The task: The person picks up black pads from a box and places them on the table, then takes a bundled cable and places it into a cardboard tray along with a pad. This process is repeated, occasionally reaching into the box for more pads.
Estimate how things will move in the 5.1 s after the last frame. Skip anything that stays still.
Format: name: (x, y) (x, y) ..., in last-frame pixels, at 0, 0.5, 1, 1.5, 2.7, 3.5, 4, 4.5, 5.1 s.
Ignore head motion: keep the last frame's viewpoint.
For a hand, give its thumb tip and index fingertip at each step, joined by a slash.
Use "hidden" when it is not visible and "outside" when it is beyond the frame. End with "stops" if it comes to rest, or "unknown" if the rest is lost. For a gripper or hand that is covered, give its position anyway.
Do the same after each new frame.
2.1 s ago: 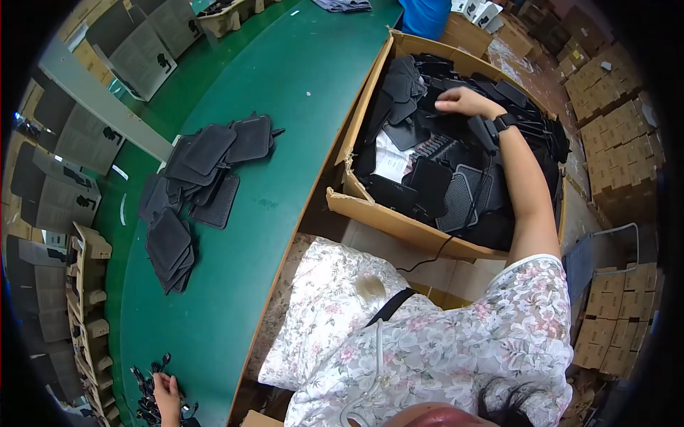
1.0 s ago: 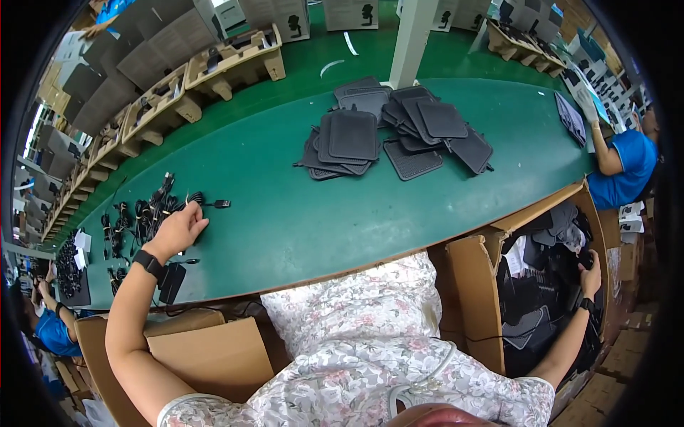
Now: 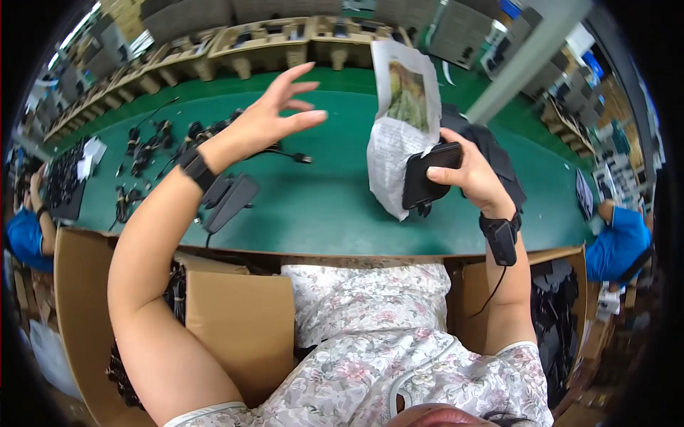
crumpled printed paper sheet: (402, 126) (281, 95) (313, 73) (429, 65) (444, 79) stops
stack of black pads: (431, 176) (368, 135) (365, 135) (365, 135) (338, 152) stops
black pad: hidden hidden hidden hidden (345, 134) (385, 99) (430, 37) (404, 31) hidden
left hand: (319, 114)/(308, 74) (277, 83)/(268, 88) (291, 106)/(293, 87) (267, 119)/(267, 105) (277, 126)/(285, 110) (270, 136)/(274, 121) (260, 150)/(266, 132) (263, 146)/(265, 138) (186, 64)/(182, 56)
right hand: (428, 175)/(427, 133) (364, 130)/(366, 111) (342, 81)/(332, 68) (413, 81)/(418, 58) (340, 156)/(346, 110) (397, 88)/(393, 77) (437, 38)/(438, 40) (400, 34)/(400, 26) (266, 136)/(263, 130)

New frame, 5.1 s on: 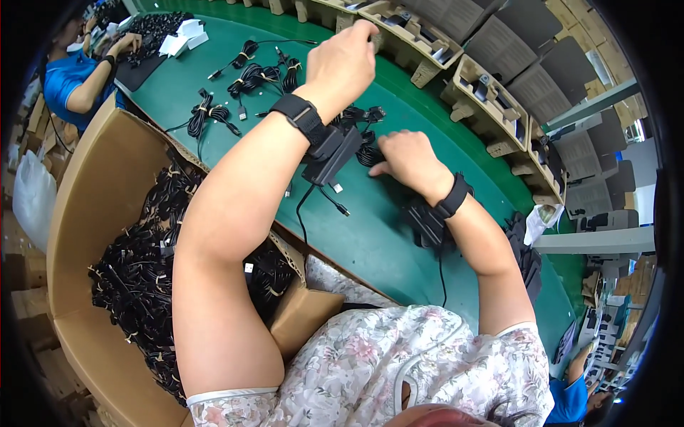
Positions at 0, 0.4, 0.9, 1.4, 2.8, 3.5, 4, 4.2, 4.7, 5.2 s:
black pad: (451, 202) (451, 202) (451, 202) (451, 202) (451, 202) (451, 202) (451, 202) (452, 194) (455, 201) (553, 136)
bundled black cable: (370, 152) (412, 129) (443, 83) (439, 174) (541, 139) (548, 148) hidden hidden hidden hidden
left hand: (369, 46)/(369, 33) (429, 69)/(396, 34) (451, 109)/(457, 124) (444, 163)/(422, 178) (400, 174)/(409, 156) (403, 177)/(410, 160) (402, 179)/(410, 164) (407, 179)/(414, 162) (402, 184)/(410, 169) (396, 184)/(402, 171)
right hand: (387, 156)/(388, 150) (422, 140)/(425, 122) (466, 103)/(460, 87) (437, 192)/(438, 146) (539, 130)/(543, 138) (544, 145)/(547, 147) (476, 206)/(461, 164) (466, 224)/(448, 171) (459, 208)/(459, 177) (554, 147)/(554, 152)

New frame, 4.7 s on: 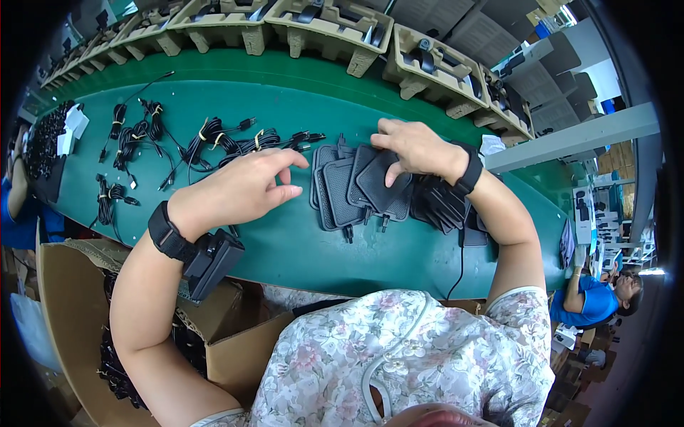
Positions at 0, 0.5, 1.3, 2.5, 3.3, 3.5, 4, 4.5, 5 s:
black pad: (386, 173) (483, 57) (467, 69) hidden hidden hidden hidden hidden hidden
bundled black cable: (205, 135) (205, 135) hidden (295, 95) (449, 53) (471, 65) (462, 67) (458, 60) (468, 67)
left hand: (295, 194)/(301, 170) (290, 197)/(295, 175) (247, 132)/(248, 114) (301, 99)/(307, 120) (270, 100)/(243, 54) (275, 114)/(253, 62) (268, 124)/(268, 84) (268, 129)/(273, 102) (272, 136)/(278, 112)
right hand: (391, 180)/(379, 146) (489, 69)/(490, 75) (473, 71)/(480, 70) (319, 92)/(325, 67) (462, 52)/(457, 42) (481, 54)/(484, 53) (459, 57)/(470, 62) (456, 59)/(467, 63) (460, 68)/(467, 66)

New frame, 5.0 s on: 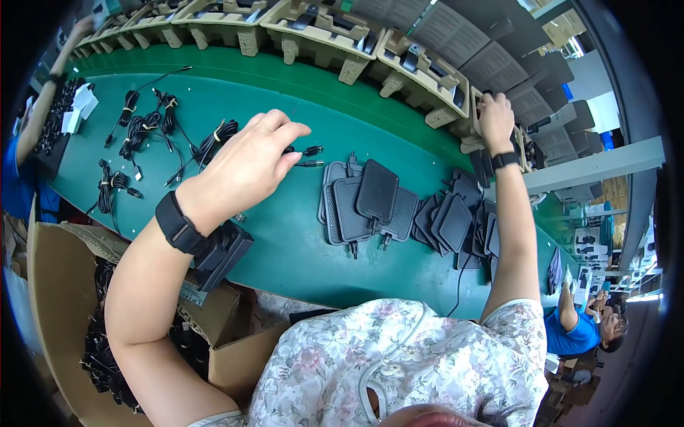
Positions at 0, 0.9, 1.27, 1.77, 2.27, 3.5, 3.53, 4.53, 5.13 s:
black pad: (377, 191) (419, 126) (470, 84) (460, 87) hidden hidden hidden hidden hidden
bundled black cable: (217, 139) (217, 139) (217, 139) (217, 139) (217, 139) (323, 61) (325, 58) (344, 108) (458, 78)
left hand: (294, 155)/(302, 132) (291, 158)/(300, 136) (286, 162)/(296, 140) (280, 168)/(289, 147) (267, 144)/(280, 122) (307, 115)/(301, 101) (308, 111)/(303, 101) (314, 145)/(302, 119) (291, 135)/(279, 98)
right hand: (475, 103)/(482, 101) (440, 121)/(440, 113) (487, 67)/(492, 63) (462, 54)/(462, 53) (453, 64)/(457, 66) (346, 79)/(341, 60) (353, 74)/(349, 55) (371, 125)/(354, 90) (473, 82)/(470, 70)

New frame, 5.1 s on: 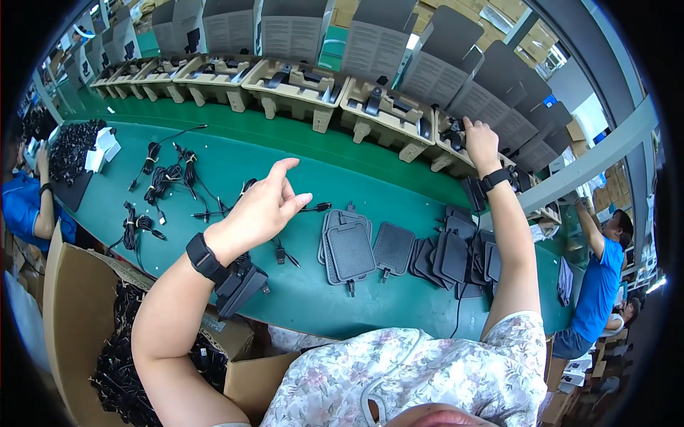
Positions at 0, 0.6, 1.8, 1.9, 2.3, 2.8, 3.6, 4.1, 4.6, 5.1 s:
stack of black pads: (347, 248) (347, 248) (347, 248) (347, 248) (347, 248) (337, 242) (338, 228) stops
black pad: (351, 252) (351, 252) (351, 252) (351, 252) (351, 252) (336, 243) (398, 136) (446, 118) hidden hidden
bundled black cable: (248, 189) (248, 189) (248, 189) (248, 189) (248, 189) (248, 189) (248, 189) (248, 189) (267, 187) (289, 184)
left hand: (306, 199)/(294, 165) (299, 201)/(287, 159) (296, 214)/(299, 176) (296, 214)/(298, 179) (295, 216)/(298, 185) (298, 217)/(305, 190) (296, 221)/(301, 196) (290, 213)/(293, 190) (265, 171)/(265, 148) (290, 162)/(272, 140)
right hand: (470, 132)/(466, 120) (466, 123)/(464, 122) (455, 127)/(454, 125) (455, 129)/(454, 129) (375, 194)/(371, 166) (357, 240)/(321, 243) (414, 147)/(417, 145) (452, 125)/(454, 132) (323, 179)/(320, 169) (313, 176)/(305, 169)

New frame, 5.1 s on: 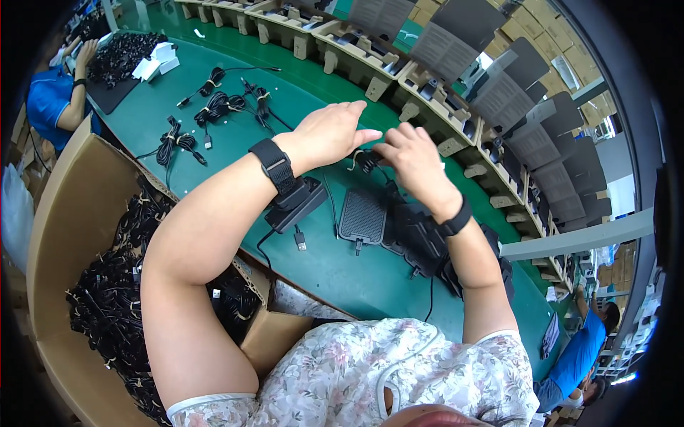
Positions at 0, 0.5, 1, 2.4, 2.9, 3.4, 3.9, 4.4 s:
bundled black cable: (368, 160) (418, 128) (396, 135) (514, 150) (513, 158) (510, 155) (506, 154) hidden
left hand: (373, 139)/(360, 110) (399, 153)/(389, 129) (399, 157)/(391, 145) (341, 66)/(338, 96) (345, 74)/(342, 103) (345, 76)/(342, 105) (347, 84)/(344, 113) (352, 91)/(349, 118)
right hand: (386, 162)/(381, 151) (423, 136)/(421, 127) (416, 124)/(427, 101) (518, 146)/(522, 141) (512, 158)/(517, 155) (511, 160)/(514, 158) (507, 155)/(511, 151) (506, 167)/(510, 157)

